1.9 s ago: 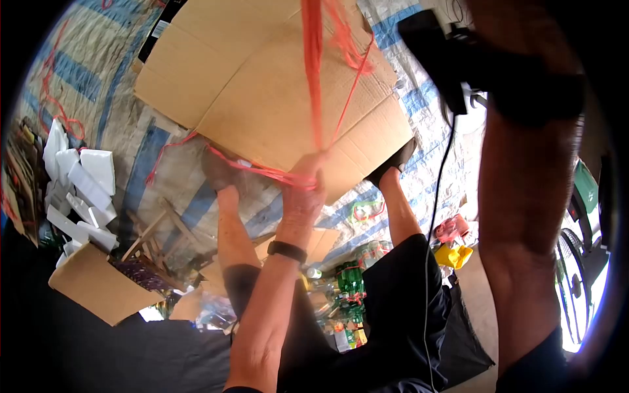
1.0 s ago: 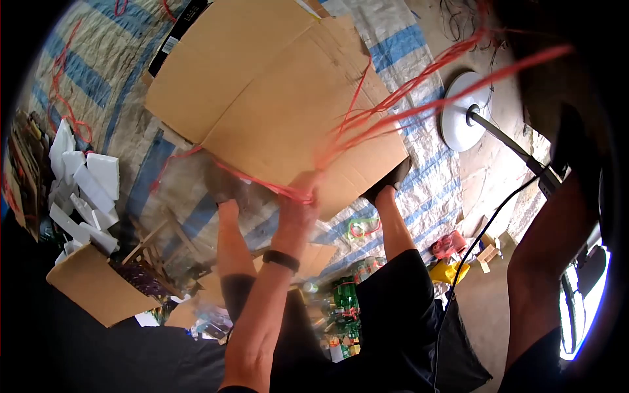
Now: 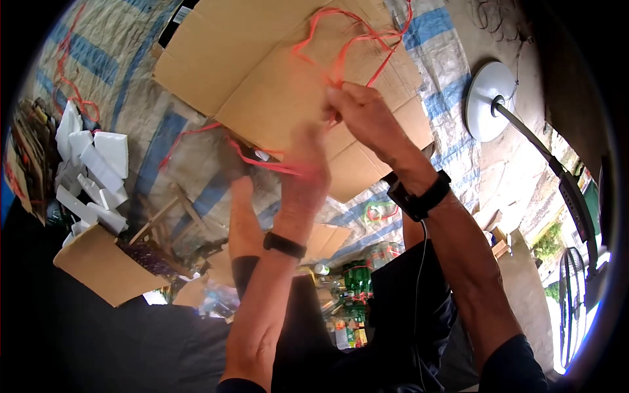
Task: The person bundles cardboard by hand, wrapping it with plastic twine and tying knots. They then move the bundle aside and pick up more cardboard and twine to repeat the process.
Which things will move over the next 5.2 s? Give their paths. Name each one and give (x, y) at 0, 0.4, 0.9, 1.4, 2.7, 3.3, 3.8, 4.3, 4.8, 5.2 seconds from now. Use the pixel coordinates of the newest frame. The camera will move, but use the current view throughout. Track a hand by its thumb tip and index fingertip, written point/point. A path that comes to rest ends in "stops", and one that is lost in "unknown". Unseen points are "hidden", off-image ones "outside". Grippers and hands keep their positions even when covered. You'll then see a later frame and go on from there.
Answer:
long red plastic twine: (336, 79) (329, 59) (320, 76) (318, 84) (348, 26) (331, 29) (302, 18) (325, 3) (331, 13) (309, 10)
left hand: (323, 136)/(322, 127) (302, 106)/(290, 111) (268, 110)/(261, 120) (254, 94)/(271, 106) (253, 82)/(251, 106) (274, 91)/(278, 117) (240, 85)/(248, 118) (249, 77)/(250, 100) (242, 79)/(243, 97) (237, 29)/(236, 50)
right hand: (326, 98)/(327, 110) (327, 55)/(319, 82) (350, 37)/(342, 54) (354, 33)/(346, 52) (353, 35)/(360, 49) (351, 48)/(354, 73) (322, 26)/(326, 49) (349, 18)/(353, 37) (342, 18)/(343, 27) (317, 26)/(325, 40)

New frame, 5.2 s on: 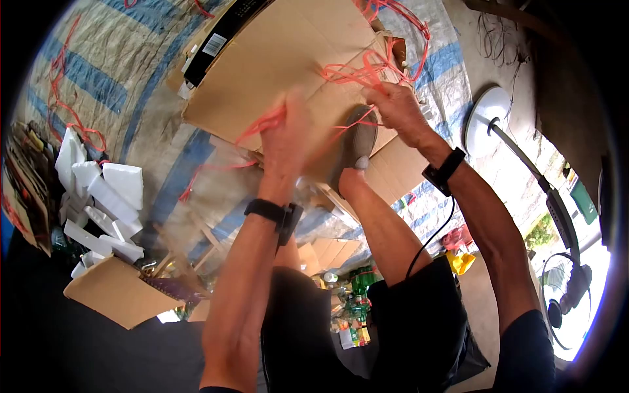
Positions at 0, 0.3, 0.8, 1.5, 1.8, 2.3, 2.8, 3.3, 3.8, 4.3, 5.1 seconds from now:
long red plastic twine: (366, 75) (353, 88) (348, 84) (360, 70) (364, 110) (356, 90) (368, 117) (371, 116) (340, 68) (340, 99) (336, 114)
left hand: (298, 89)/(298, 114) (332, 50)/(332, 81) (318, 105)/(313, 99) (350, 120)/(351, 124) (355, 121)/(354, 121) (367, 117)/(365, 116) (364, 124)/(361, 123) (362, 126)/(360, 128) (358, 127)/(356, 125) (359, 123)/(356, 124) (355, 120)/(354, 120)
right hand: (366, 87)/(370, 99) (346, 108)/(346, 113) (346, 110)/(349, 116) (379, 78)/(376, 88) (416, 59)/(400, 72) (327, 109)/(337, 123) (483, 51)/(462, 56) (520, 33)/(439, 18) (403, 67)/(394, 57) (374, 120)/(375, 116) (439, 188)/(439, 203)

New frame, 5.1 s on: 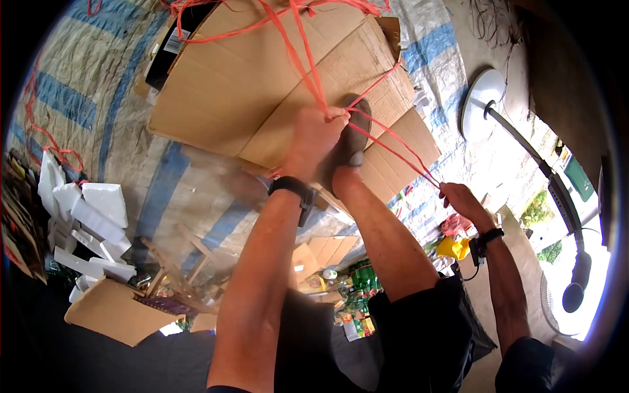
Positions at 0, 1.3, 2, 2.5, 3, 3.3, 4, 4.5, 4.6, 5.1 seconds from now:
long red plastic twine: (324, 106) (332, 101) (326, 99) (323, 98) (325, 112) (319, 122) (311, 124) (317, 133) (315, 133) (284, 74)
left hand: (347, 112)/(345, 111) (332, 101)/(335, 97) (330, 103)/(331, 93) (328, 102)/(326, 97) (328, 117)/(323, 117) (320, 126)/(317, 127) (320, 131)/(314, 136) (325, 139)/(319, 144) (322, 138)/(317, 142) (334, 152)/(333, 148)
right hand: (442, 181)/(442, 196) (344, 101)/(335, 101) (338, 89)/(338, 91) (339, 97)/(346, 100) (359, 103)/(361, 98) (365, 102)/(358, 95) (347, 104)/(350, 101) (361, 91)/(355, 87) (361, 90)/(354, 86) (280, 78)/(268, 100)

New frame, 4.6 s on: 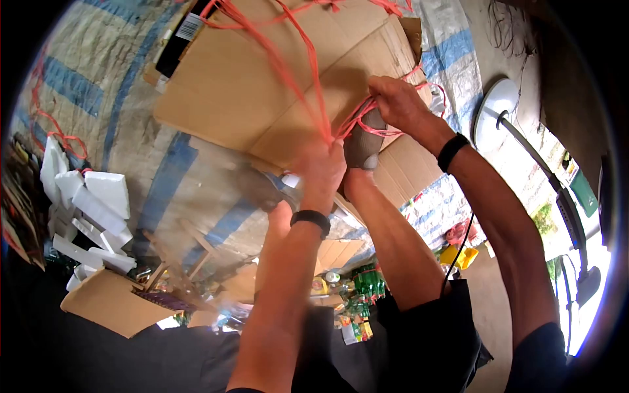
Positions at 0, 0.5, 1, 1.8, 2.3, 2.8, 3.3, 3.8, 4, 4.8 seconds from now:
long red plastic twine: (329, 133) (303, 71) (317, 136) (345, 126) (335, 117) (328, 112) (322, 112) stops
left hand: (338, 138)/(332, 142) (352, 153)/(351, 148) (309, 148)/(321, 132) (302, 293)/(316, 285) (312, 232)/(333, 211) (238, 148)/(219, 93) (234, 285)/(228, 269) (217, 313)/(212, 298) (207, 323)/(202, 308) (167, 332)/(162, 319)
right hand: (380, 91)/(374, 87) (305, 69)/(289, 92) (349, 233)/(357, 232) (359, 232)/(351, 220) (377, 141)/(370, 126) (425, 111)/(424, 94) (511, 187)/(506, 182) (519, 252)/(515, 242) (456, 294)/(456, 290) (375, 359)/(376, 359)

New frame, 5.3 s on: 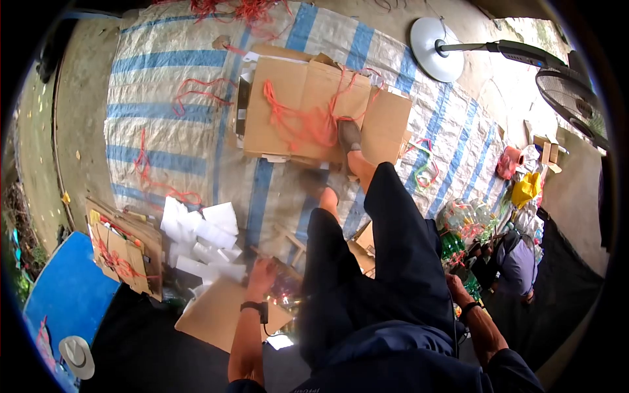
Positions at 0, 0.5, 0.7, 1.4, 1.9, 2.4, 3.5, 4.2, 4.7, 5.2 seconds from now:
left hand: (274, 265)/(272, 259) (274, 251)/(270, 244) (280, 260)/(276, 254) (284, 275)/(281, 268) (297, 291)/(296, 287) (303, 261)/(302, 252) (393, 205)/(396, 205) (392, 191)/(394, 192) unknown
right hand: (439, 280)/(441, 282) (437, 267)/(433, 265) (439, 255)/(436, 253) (444, 243)/(441, 242) (425, 230)/(429, 232) (427, 247)/(424, 248) (423, 169)/(426, 161) (418, 151)/(416, 148) (416, 153)/(415, 152) (423, 157)/(422, 155)

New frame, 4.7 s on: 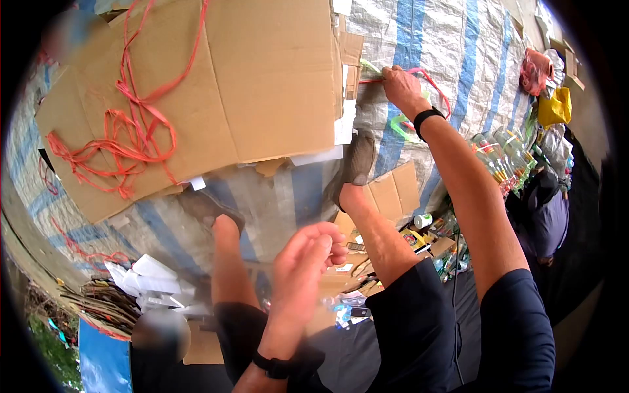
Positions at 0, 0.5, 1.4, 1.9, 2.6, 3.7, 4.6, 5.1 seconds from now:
green and red twine strands: (398, 86) (402, 89) (426, 78) (433, 80) (353, 186) (234, 141) (219, 142) (227, 175)
right hand: (388, 76)/(387, 74) (406, 82)/(404, 79) (436, 76)/(431, 76) (448, 95)/(447, 92) (239, 368)/(233, 364) (26, 161)/(45, 145) (116, 114)/(109, 116) (134, 97)/(129, 93)

